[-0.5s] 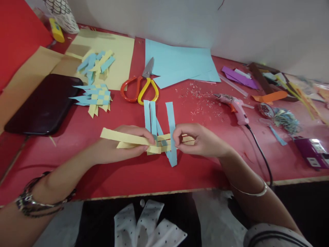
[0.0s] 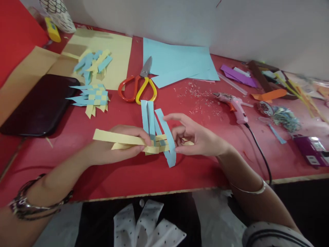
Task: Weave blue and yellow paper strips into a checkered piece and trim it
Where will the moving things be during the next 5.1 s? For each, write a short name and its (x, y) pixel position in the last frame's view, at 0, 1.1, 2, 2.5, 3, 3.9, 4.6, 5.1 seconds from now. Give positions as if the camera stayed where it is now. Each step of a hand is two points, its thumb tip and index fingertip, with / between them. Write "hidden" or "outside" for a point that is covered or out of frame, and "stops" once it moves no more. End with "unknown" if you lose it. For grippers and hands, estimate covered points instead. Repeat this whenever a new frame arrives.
blue and yellow paper weave with long strip ends: (154, 141) (154, 138) (154, 134) (154, 135) (154, 134) (155, 132) (160, 131) (161, 130)
left hand: (144, 146)/(147, 148) (140, 134)/(142, 140) (144, 131)/(143, 135) (145, 130)/(143, 135) (144, 131)/(144, 136) (153, 142)/(154, 146) (151, 140)/(152, 142) (153, 139)/(156, 140)
right hand: (174, 152)/(165, 124) (178, 139)/(171, 109) (180, 139)/(176, 97) (177, 146)/(170, 104) (174, 126)/(170, 116) (160, 143)/(160, 141) (170, 161)/(160, 162) (181, 128)/(176, 120)

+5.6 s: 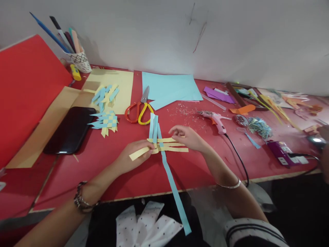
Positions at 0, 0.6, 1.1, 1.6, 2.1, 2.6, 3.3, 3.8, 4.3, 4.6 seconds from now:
left hand: (153, 150)/(154, 151) (157, 143)/(157, 142) (158, 138)/(157, 141) (149, 134)/(154, 136) (150, 134)/(153, 134) (153, 136)/(152, 138) (158, 139)/(156, 138) (157, 140)/(155, 136) (155, 140)/(160, 143) (151, 141)/(160, 148)
right hand: (172, 137)/(170, 136) (163, 129)/(156, 127) (153, 134)/(145, 123) (172, 164)/(163, 152) (161, 168)/(155, 161) (173, 164)/(159, 160) (157, 142)/(154, 135) (162, 136)/(159, 136) (163, 128)/(162, 129) (164, 122)/(161, 128)

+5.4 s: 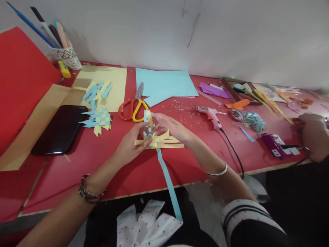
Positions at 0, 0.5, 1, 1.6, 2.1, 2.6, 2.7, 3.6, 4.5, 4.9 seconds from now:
left hand: (151, 138)/(149, 126) (148, 133)/(146, 119) (152, 139)/(154, 137) (142, 134)/(145, 136) (141, 133)/(144, 135) (140, 133)/(144, 135) (140, 133)/(144, 135) (141, 134)/(144, 137) (146, 136)/(149, 132) (147, 138)/(150, 132)
right hand: (154, 116)/(148, 124) (148, 121)/(144, 121) (148, 122)/(143, 122) (190, 112)/(185, 111) (166, 156)/(164, 144) (157, 155)/(156, 145) (155, 155)/(156, 143) (155, 168)/(149, 163) (160, 144)/(160, 136) (191, 142)/(192, 137)

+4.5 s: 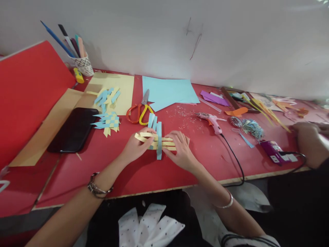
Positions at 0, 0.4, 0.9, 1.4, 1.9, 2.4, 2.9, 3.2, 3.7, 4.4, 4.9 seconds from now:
left hand: (153, 138)/(155, 135) (154, 140)/(156, 135) (150, 145)/(151, 133) (158, 149)/(158, 133) (159, 154)/(159, 136) stops
right hand: (165, 146)/(165, 139) (195, 145)/(195, 140) (157, 162)/(157, 141) (160, 130)/(157, 123) (161, 124)/(161, 123) (160, 130)/(158, 124) (160, 132)/(158, 133) (161, 132)/(159, 130) (160, 133)/(158, 133) (159, 132)/(162, 132) (162, 130)/(164, 130)

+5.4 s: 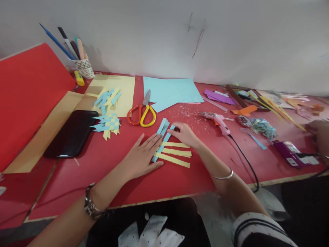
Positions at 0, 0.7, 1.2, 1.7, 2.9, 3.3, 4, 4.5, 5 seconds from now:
left hand: (164, 162)/(163, 140) (163, 159)/(164, 141) (162, 156)/(165, 141) (162, 155)/(164, 141) (161, 156)/(164, 142) (161, 156)/(165, 142) (161, 157)/(163, 139) (152, 158)/(156, 144) (162, 157)/(161, 142)
right hand: (167, 129)/(175, 133) (166, 128)/(174, 132) (167, 126)/(176, 130) (167, 125)/(176, 130) (173, 124)/(169, 124) (164, 134)/(157, 133) (159, 137)/(153, 129) (166, 130)/(162, 124) (174, 144)/(171, 140)

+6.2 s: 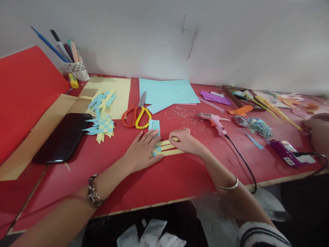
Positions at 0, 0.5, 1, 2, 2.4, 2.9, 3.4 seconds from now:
right hand: (171, 139)/(172, 144) (172, 142)/(175, 145) (172, 140)/(176, 145) (178, 141)/(175, 139) (174, 156)/(169, 149) (174, 158)/(169, 154) (172, 149)/(173, 147)

